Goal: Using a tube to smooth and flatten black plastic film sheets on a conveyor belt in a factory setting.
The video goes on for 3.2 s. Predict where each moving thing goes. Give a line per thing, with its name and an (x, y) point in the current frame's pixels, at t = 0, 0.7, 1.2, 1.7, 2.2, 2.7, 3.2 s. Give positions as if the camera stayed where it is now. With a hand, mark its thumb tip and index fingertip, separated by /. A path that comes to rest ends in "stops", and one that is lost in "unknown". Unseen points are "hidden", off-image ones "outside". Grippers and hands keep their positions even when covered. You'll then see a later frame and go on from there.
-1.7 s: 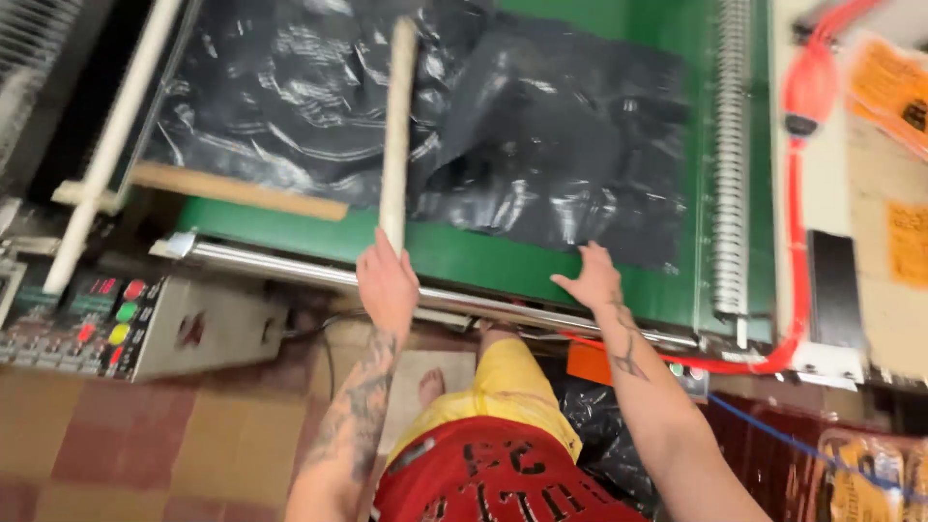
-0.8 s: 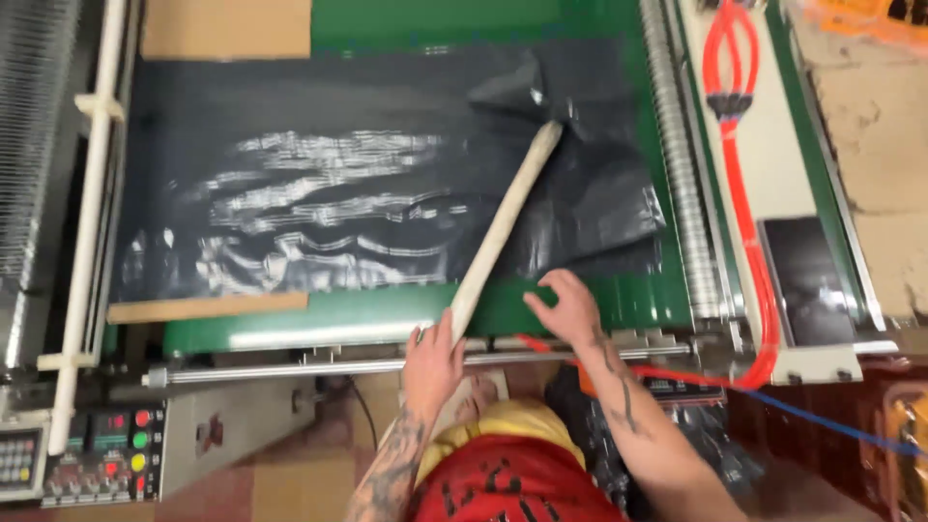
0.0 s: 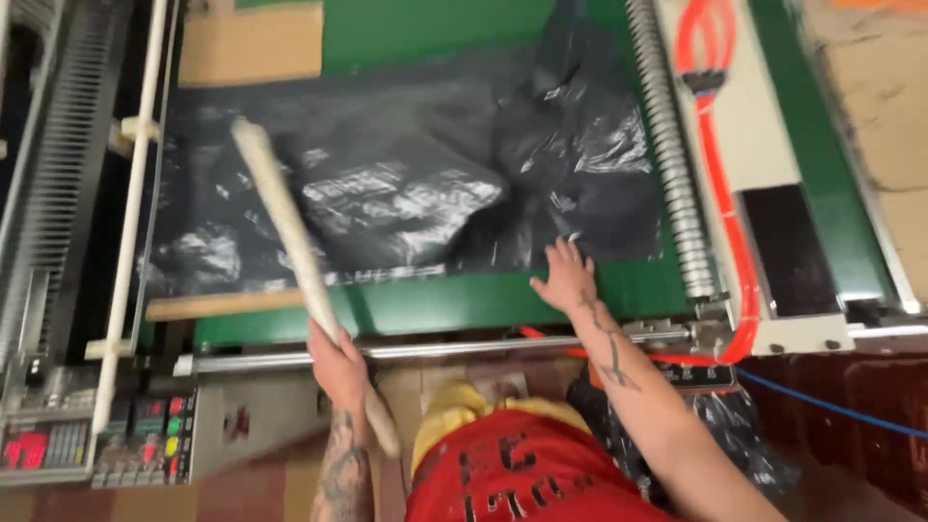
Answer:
long white tube: (309, 278) (443, 219) (207, 284) (331, 242) (533, 232) (466, 226) (236, 296)
black plastic film sheet: hidden hidden hidden (304, 185) (408, 173) (412, 192) (421, 183)
left hand: (347, 329)/(317, 318) (416, 328)/(400, 304) (264, 331)/(229, 331) (354, 328)/(327, 314) (516, 327)/(496, 291) (442, 320)/(423, 290) (291, 334)/(260, 336)
right hand: (533, 280)/(550, 249) (552, 316)/(565, 319) (566, 308)/(581, 310) (551, 309)/(563, 314) (545, 318)/(556, 317) (544, 299)/(565, 261) (542, 302)/(557, 266)

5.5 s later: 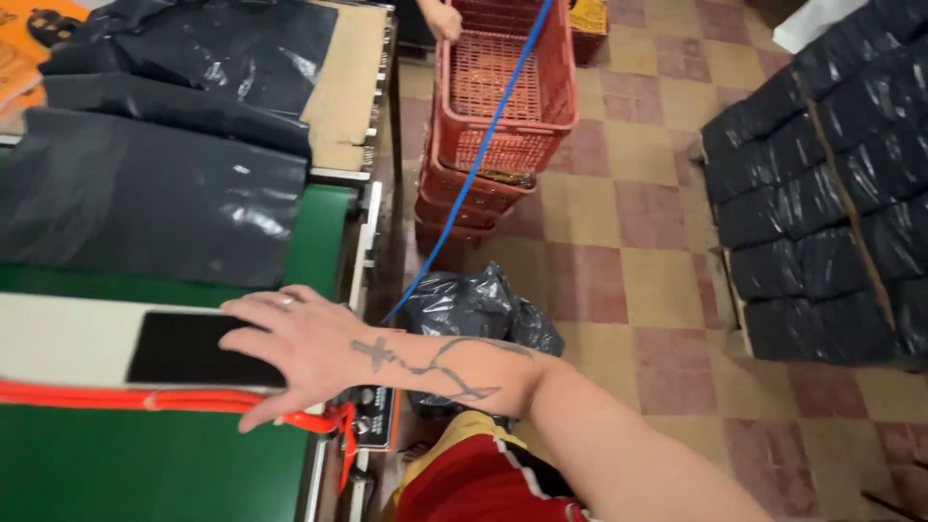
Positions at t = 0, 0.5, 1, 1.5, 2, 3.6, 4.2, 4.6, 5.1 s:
long white tube: hidden outside (180, 496) outside outside hidden outside outside outside
right hand: (253, 428)/(236, 340) (264, 397)/(254, 310) (273, 383)/(256, 314) outside/(279, 521) outside/(235, 488) outside (254, 499)/(222, 477) (243, 494)/(226, 472) (226, 502)/(226, 487)

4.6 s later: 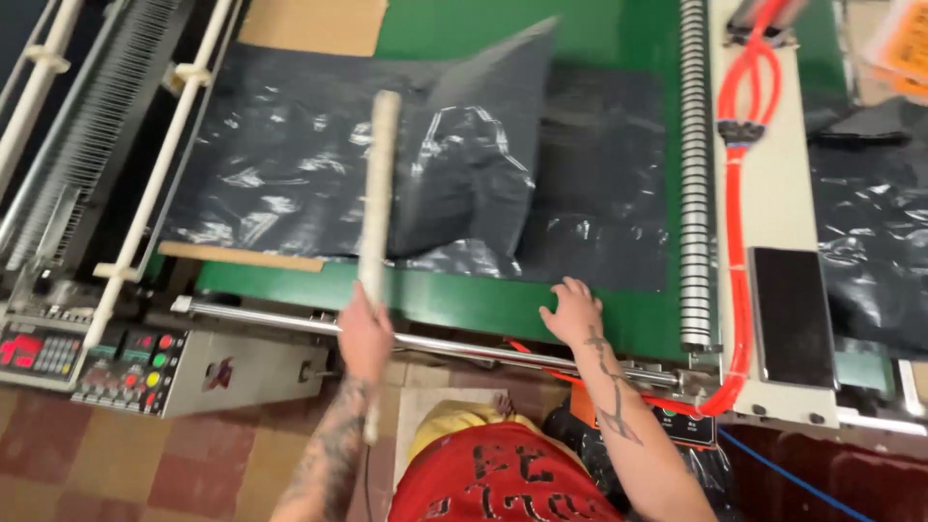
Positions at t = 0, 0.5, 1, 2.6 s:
long white tube: (374, 239) (547, 247) (266, 213) (285, 223)
black plastic film sheet: (362, 160) (396, 175) (423, 202) (423, 202)
left hand: (381, 307)/(358, 287) (507, 330)/(498, 295) (311, 297)/(281, 283) (320, 304)/(292, 290)

